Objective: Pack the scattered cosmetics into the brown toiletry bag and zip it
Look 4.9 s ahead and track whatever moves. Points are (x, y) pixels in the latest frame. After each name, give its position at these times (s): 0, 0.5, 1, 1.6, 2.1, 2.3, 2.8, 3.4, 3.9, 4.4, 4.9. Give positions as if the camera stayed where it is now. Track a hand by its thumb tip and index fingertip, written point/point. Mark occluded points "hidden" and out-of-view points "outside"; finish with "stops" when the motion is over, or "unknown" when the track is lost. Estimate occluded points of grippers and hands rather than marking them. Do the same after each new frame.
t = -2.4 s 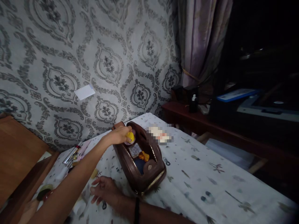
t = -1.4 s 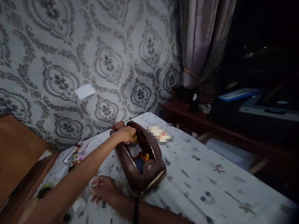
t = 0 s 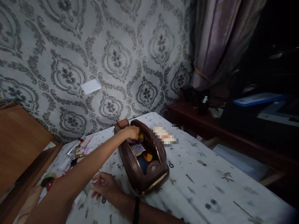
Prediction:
small jar with yellow lid: (141, 137) (138, 138) (137, 139) (135, 138) (135, 138) (135, 138) hidden hidden hidden hidden hidden
orange translucent bottle: (51, 184) (51, 184) (51, 184) (51, 184) (51, 184) (51, 184) hidden hidden hidden (65, 181) (74, 183)
left hand: (136, 140)/(136, 137) (134, 144)/(136, 138) (133, 145)/(137, 132) (116, 132)/(119, 131) (88, 177)/(92, 174) (89, 179)/(94, 173) (55, 178)/(63, 171) (53, 186)/(60, 181) (49, 183)/(52, 183) (57, 178)/(64, 175) (64, 177)/(73, 173)
right hand: (87, 186)/(93, 181) (86, 188)/(91, 183) (86, 189)/(91, 184) (91, 184)/(92, 182) (88, 183)/(91, 179) (86, 184)/(91, 180) (84, 192)/(89, 188) (67, 196)/(73, 196) (69, 197)/(76, 195) (70, 188)/(75, 186) (74, 184)/(85, 177)

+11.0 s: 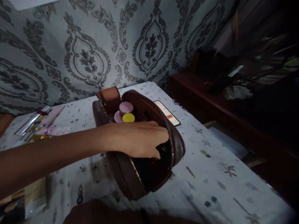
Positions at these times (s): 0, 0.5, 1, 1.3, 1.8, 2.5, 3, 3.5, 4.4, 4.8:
beige foundation pump bottle: hidden hidden (42, 145) (42, 145) (42, 145) (42, 145) (37, 150) (36, 194) (51, 191) (50, 188)
black bottle cap: hidden hidden (30, 148) (30, 148) (30, 148) (26, 154) (23, 158) outside (18, 212) outside
left hand: (157, 156)/(154, 152) (129, 106)/(135, 112) (68, 136)/(76, 131) (59, 171)/(68, 164) (55, 174)/(68, 164) (27, 161)/(33, 144) (27, 157)/(31, 152) (14, 222)/(17, 203) (29, 205)/(32, 198) outside

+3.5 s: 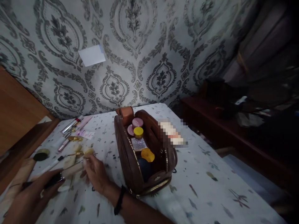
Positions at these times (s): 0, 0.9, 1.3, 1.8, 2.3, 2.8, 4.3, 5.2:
beige foundation pump bottle: (73, 170) (83, 169) (83, 167) (86, 165) (85, 166) (86, 169) (143, 140) (145, 142)
black bottle cap: (54, 180) (67, 174) (58, 172) (61, 171) (64, 173) (74, 174) (144, 133) (145, 133)
left hand: (60, 183)/(63, 173) (74, 172)/(73, 170) (58, 160)/(59, 169) (54, 160)/(63, 166) (64, 166)/(69, 166) (74, 169)/(76, 169) (147, 141)/(146, 131) (149, 139)/(146, 133)
right hand: (82, 160)/(81, 163) (86, 155)/(86, 166) (90, 151)/(91, 165) (90, 150)/(93, 163) (90, 151)/(93, 163) (88, 151)/(91, 165) (93, 154)/(88, 161) (92, 157)/(88, 163)

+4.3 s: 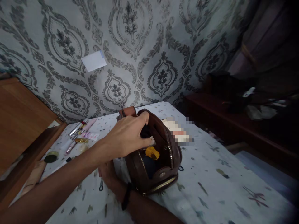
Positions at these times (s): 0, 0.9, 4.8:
left hand: (149, 137)/(148, 128) (151, 137)/(148, 130) (154, 144)/(151, 140)
right hand: (98, 154)/(94, 162) (97, 157)/(94, 163) (95, 166)/(96, 168)

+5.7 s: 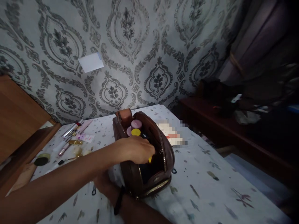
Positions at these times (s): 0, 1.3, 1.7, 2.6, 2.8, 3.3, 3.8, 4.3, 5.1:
left hand: (142, 156)/(143, 160) (144, 149)/(148, 153) (97, 145)/(102, 142) (79, 170)/(88, 169) (82, 173)/(89, 173) (81, 181)/(90, 179) (46, 170)/(55, 164) (42, 180)/(50, 180) (49, 160)/(48, 161)

